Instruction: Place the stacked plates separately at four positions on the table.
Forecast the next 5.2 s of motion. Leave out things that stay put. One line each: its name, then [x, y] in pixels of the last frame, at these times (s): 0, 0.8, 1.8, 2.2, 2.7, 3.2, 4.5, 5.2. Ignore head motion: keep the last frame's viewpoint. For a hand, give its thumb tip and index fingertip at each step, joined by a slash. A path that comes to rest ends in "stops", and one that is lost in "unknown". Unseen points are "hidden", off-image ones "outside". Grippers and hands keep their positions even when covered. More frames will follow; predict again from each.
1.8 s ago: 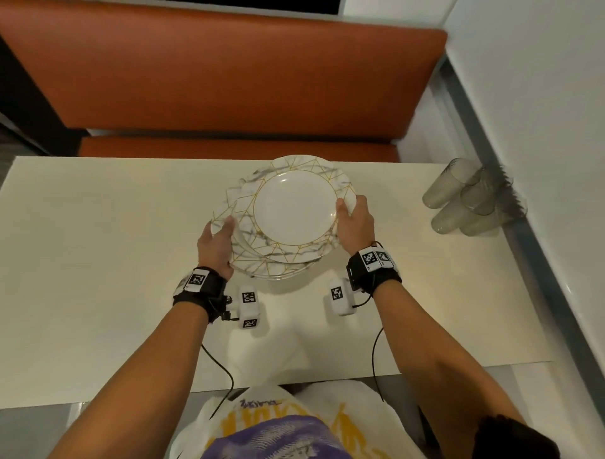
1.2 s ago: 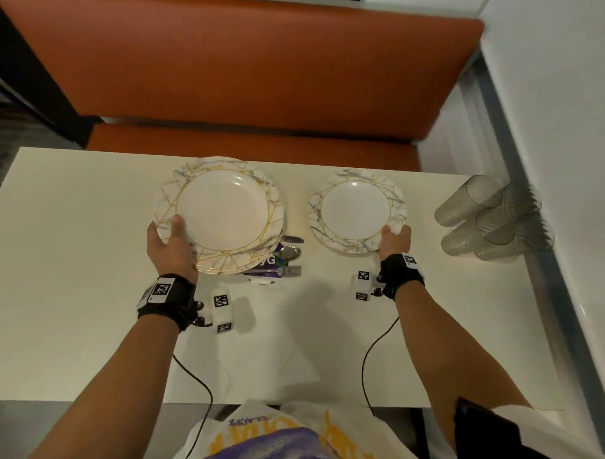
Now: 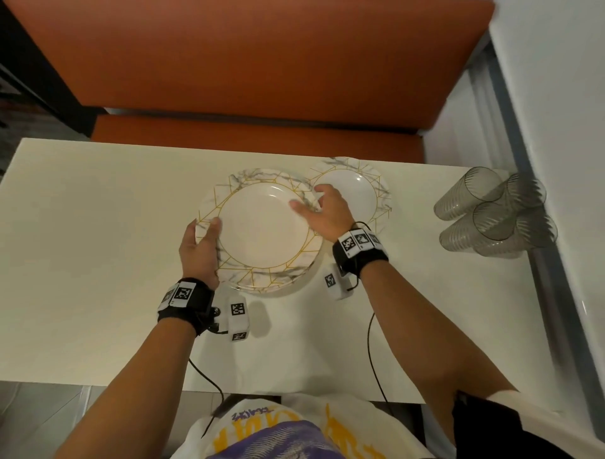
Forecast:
white marble-rimmed plate: [262, 225] [352, 287] [349, 332] [344, 340] stops
white marble-rimmed plate: hidden [208, 265] [211, 293] [209, 303] [189, 246] [188, 187] stops
white marble-rimmed plate: hidden hidden hidden hidden [126, 282] [83, 263] [151, 303] [148, 327]
left hand: [220, 218]/[205, 218] [149, 259]/[155, 252] [152, 284]/[159, 271] [154, 285]/[162, 284] [57, 271]/[91, 275] outside/[37, 276] [103, 309]/[96, 305] [95, 329]/[89, 314]
right hand: [295, 202]/[316, 189] [382, 307]/[399, 308] [367, 379]/[394, 382] [305, 330]/[311, 319] [234, 237]/[250, 225] [229, 189]/[239, 180] [196, 287]/[201, 271] [204, 317]/[209, 301]

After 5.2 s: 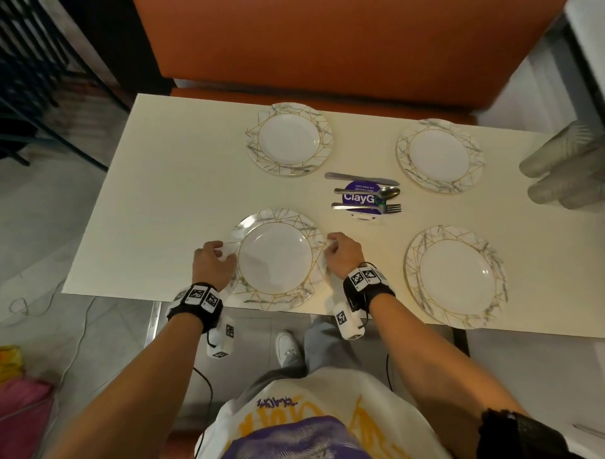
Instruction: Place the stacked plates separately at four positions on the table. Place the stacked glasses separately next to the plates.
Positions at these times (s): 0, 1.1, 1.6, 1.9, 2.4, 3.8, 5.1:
ribbed smoky glass: [560, 185] [560, 185] [573, 178] [582, 180] [487, 159] [242, 157] [254, 162]
ribbed smoky glass: [586, 191] [586, 191] [604, 179] outside [537, 166] [313, 175] [327, 199]
left hand: [232, 256]/[221, 245] [595, 170]/[594, 158] [586, 185]/outside [601, 190]/outside [518, 167]/[506, 128] [257, 158]/[224, 133] [280, 133]/[244, 105]
right hand: [330, 248]/[328, 237] outside outside outside [549, 172]/[575, 137] [308, 183]/[312, 146] [340, 177]/[351, 153]

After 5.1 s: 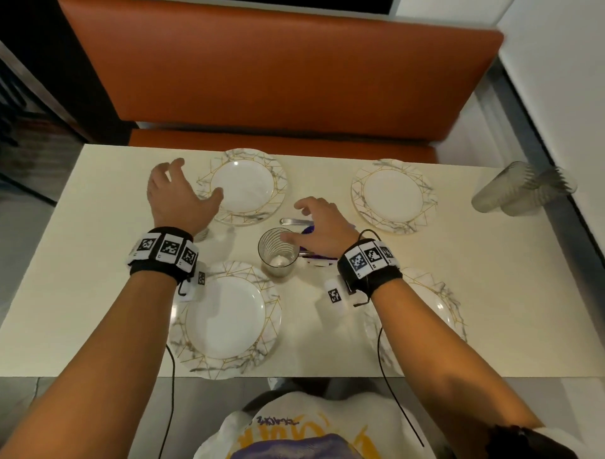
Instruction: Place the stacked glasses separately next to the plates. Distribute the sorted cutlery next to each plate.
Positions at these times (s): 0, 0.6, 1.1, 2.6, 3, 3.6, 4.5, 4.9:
ribbed smoky glass: [502, 186] [502, 186] [510, 184] [407, 229] stops
ribbed smoky glass: [537, 192] [534, 190] [532, 189] [488, 261] stops
silver table knife: [302, 222] [302, 222] [302, 222] [302, 222] [302, 222] [302, 222] [302, 222] [336, 224]
left hand: [218, 192]/[179, 166] [497, 171]/[493, 154] [524, 196]/[522, 160] [426, 245]/[395, 209] [433, 238]/[383, 208] [331, 226]/[332, 220] [324, 228]/[323, 227] [327, 231]/[327, 230]
right hand: [280, 238]/[295, 209] [544, 188]/[548, 168] [546, 196]/[562, 170] [487, 276]/[506, 238] [484, 245]/[501, 212] [363, 245]/[356, 239] [345, 249]/[346, 234] [349, 247]/[351, 237]

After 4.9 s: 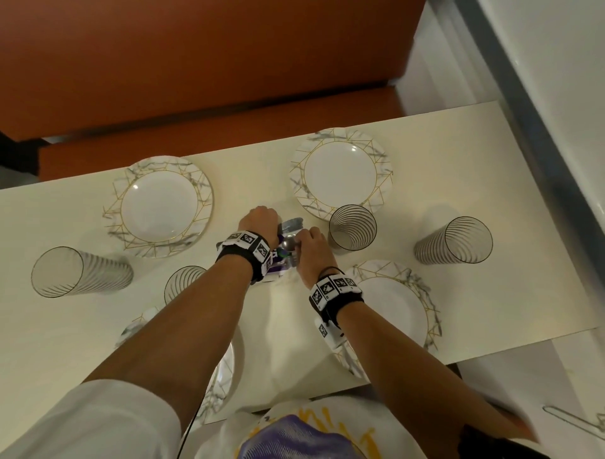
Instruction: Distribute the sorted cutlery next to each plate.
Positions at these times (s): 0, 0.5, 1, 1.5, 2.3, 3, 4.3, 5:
silver table knife: [280, 226] [280, 221] [273, 202] [272, 183] [299, 186] [267, 176] [277, 185] [249, 162]
left hand: [271, 238]/[272, 235] [274, 233]/[268, 222] [268, 211]/[269, 214] [271, 178]/[273, 179] [273, 214]/[283, 213] [236, 162]/[227, 152] [271, 168]/[275, 164] [244, 148]/[248, 143]
right hand: [297, 253]/[298, 239] [299, 258]/[301, 242] [292, 259]/[301, 224] [289, 196]/[289, 170] [319, 151]/[307, 155] [325, 180]/[321, 175] [298, 204]/[286, 205] [332, 188]/[324, 185]

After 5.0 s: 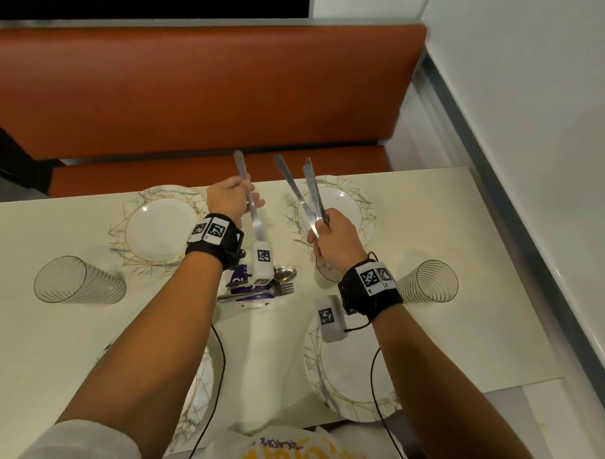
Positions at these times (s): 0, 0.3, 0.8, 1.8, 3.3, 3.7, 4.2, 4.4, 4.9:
silver table knife: [251, 197] [270, 219] [275, 223] stops
silver table knife: [297, 192] [318, 181] [331, 179] [327, 182] [156, 256] [39, 209] [36, 221] [71, 241] [92, 238]
silver table knife: [314, 196] [335, 190] [349, 189] [346, 192] [198, 282] [153, 223] [105, 237] [104, 234] [109, 221]
silver table knife: [318, 196] [339, 188] [353, 187] [350, 190] [204, 280] [162, 221] [110, 236] [109, 233] [114, 220]
left hand: [247, 185]/[252, 181] [270, 212]/[270, 210] [280, 211]/[275, 211] [277, 212]/[272, 212] [184, 254]/[195, 259] [43, 202]/[78, 201] [36, 217]/[47, 215] [71, 235]/[78, 235] [101, 232]/[94, 233]
right hand: [320, 224]/[313, 222] [341, 216]/[334, 217] [355, 214]/[348, 215] [353, 216]/[345, 217] [203, 291]/[200, 303] [164, 245]/[153, 250] [108, 248]/[101, 254] [107, 246]/[101, 254] [113, 237]/[106, 243]

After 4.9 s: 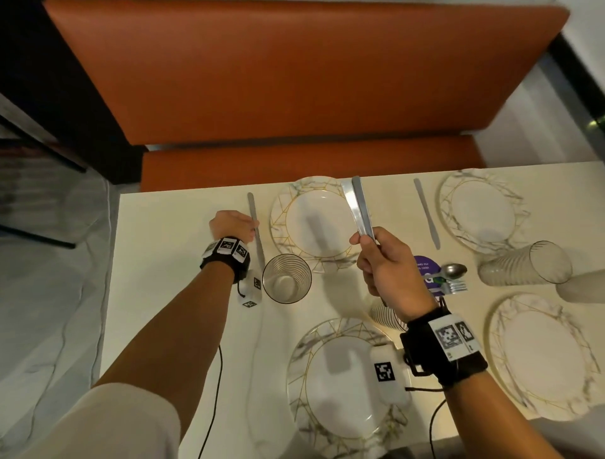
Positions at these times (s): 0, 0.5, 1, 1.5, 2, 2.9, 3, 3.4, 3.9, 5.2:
silver table knife: [358, 219] [362, 216] [379, 221] [443, 256] [546, 320] [486, 361] [484, 360] [464, 356] [433, 382] [450, 404]
silver table knife: [366, 218] [369, 216] [385, 220] [439, 248] [524, 302] [476, 359] [472, 360] [442, 374] [420, 390] [487, 379]
left hand: [259, 224]/[255, 226] [262, 218]/[258, 224] [252, 201]/[246, 213] [366, 165]/[354, 173] [513, 280]/[487, 277] [493, 400]/[482, 386] [489, 399]/[477, 388] [446, 397]/[444, 391] [414, 417]/[422, 410] [488, 409]/[487, 401]
right hand: [367, 235]/[353, 241] [369, 233]/[356, 237] [384, 233]/[369, 236] [436, 265]/[420, 266] [562, 338]/[544, 323] [473, 352]/[467, 348] [470, 354]/[465, 345] [456, 352]/[452, 349] [429, 370]/[425, 354] [491, 371]/[484, 363]

